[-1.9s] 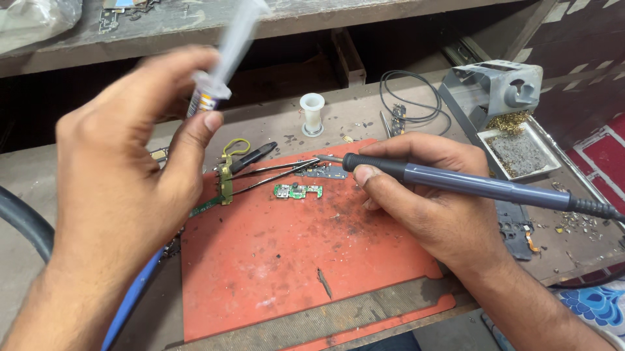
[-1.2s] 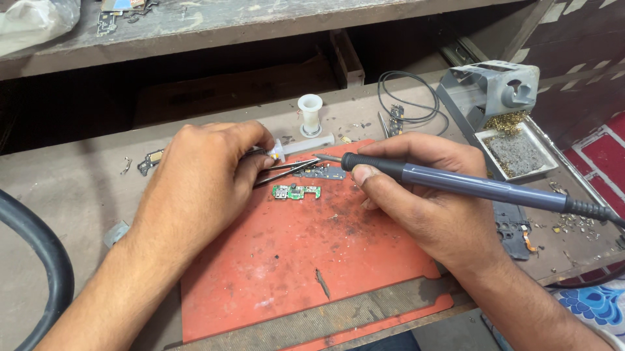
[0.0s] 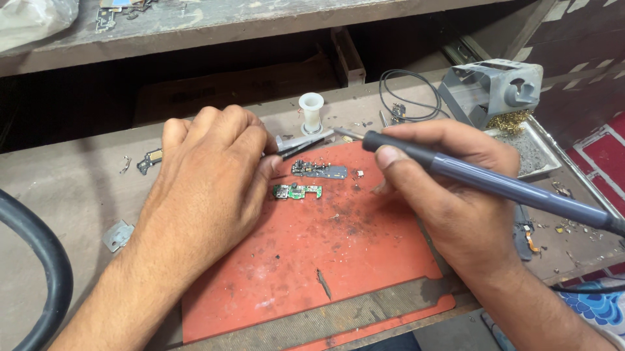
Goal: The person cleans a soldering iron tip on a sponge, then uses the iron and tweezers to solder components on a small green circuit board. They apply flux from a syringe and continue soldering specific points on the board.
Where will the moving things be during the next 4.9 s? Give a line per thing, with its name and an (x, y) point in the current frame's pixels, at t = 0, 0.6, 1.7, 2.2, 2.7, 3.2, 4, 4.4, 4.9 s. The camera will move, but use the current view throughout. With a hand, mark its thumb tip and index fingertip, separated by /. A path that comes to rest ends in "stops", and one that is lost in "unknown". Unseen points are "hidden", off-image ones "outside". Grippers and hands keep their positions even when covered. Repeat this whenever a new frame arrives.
blue-gray soldering iron: (469, 174) (489, 173) (523, 174) (521, 172) (479, 182) (464, 172) (470, 167) (468, 167) (465, 168)
black and silver tweezers: (292, 151) (291, 174) (339, 109) (350, 103) (264, 97) (284, 182) (285, 176) (294, 118) (265, 140)
narrow black circuit board: (318, 170) (318, 170) (353, 126) (370, 121) (354, 126) stops
left hand: (273, 161)/(265, 153) (285, 200)/(280, 180) (329, 128)/(315, 121) (359, 118)/(349, 104) (273, 131)/(276, 132) (287, 200)/(275, 189) (291, 196)/(288, 176) (290, 147)/(301, 124) (297, 163)/(290, 154)
right hand: (388, 153)/(384, 136) (413, 137)/(411, 120) (461, 120)/(460, 110) (460, 122)/(462, 107) (388, 160)/(383, 141) (368, 173)/(363, 163) (376, 168)/(368, 163) (374, 162)/(366, 160) (372, 163)/(366, 159)

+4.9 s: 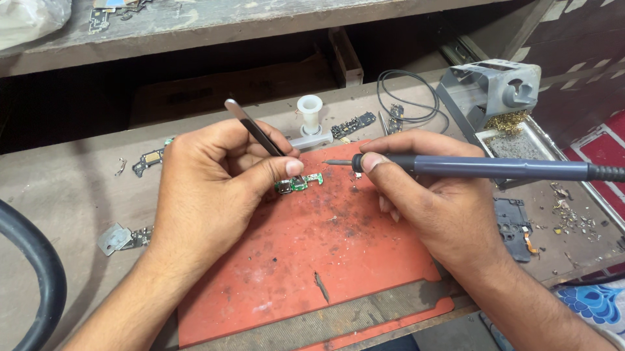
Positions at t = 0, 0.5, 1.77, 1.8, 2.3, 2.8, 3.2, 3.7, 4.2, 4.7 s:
blue-gray soldering iron: (465, 167) (457, 169) (441, 170) (441, 170) (441, 171) (442, 172) (439, 172) (439, 173) (447, 171) (443, 172)
right hand: (371, 162)/(365, 158) (364, 169)/(360, 163) (354, 175)/(355, 173) (354, 175)/(355, 173) (353, 175)/(355, 173) (354, 176)/(354, 172) (353, 178)/(353, 174) (354, 176)/(353, 173) (357, 174)/(358, 175) (354, 180)/(355, 175)

